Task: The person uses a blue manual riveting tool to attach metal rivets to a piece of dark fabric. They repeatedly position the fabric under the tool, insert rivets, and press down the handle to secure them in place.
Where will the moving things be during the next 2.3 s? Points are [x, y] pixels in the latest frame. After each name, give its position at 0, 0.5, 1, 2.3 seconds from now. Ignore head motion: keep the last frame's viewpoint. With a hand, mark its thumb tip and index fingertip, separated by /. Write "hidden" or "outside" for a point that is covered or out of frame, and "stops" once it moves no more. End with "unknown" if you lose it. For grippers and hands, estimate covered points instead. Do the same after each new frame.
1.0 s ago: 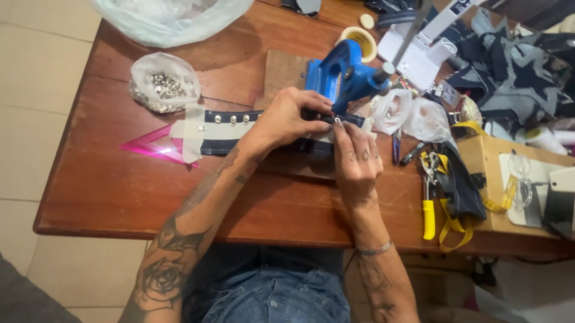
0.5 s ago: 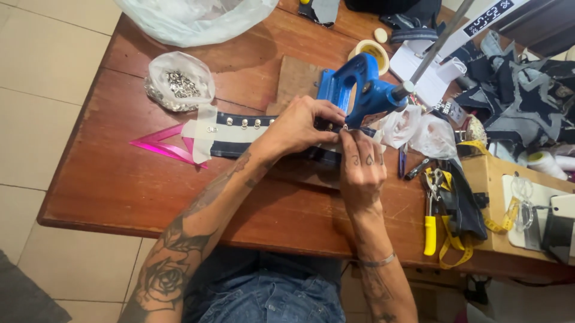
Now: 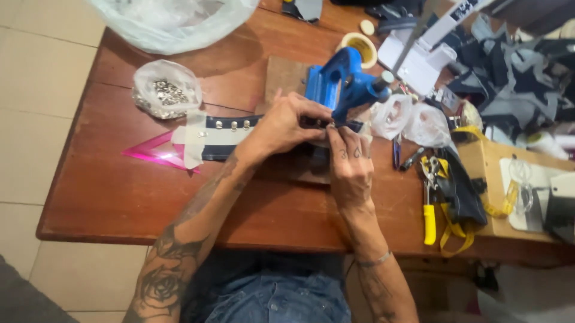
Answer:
dark denim strip with masking tape and rivets: [265, 139] [273, 144] [280, 148] [279, 145]
right hand: [333, 136]/[329, 126] [364, 120]/[370, 117] [396, 121]/[396, 116] [394, 118]/[405, 109]

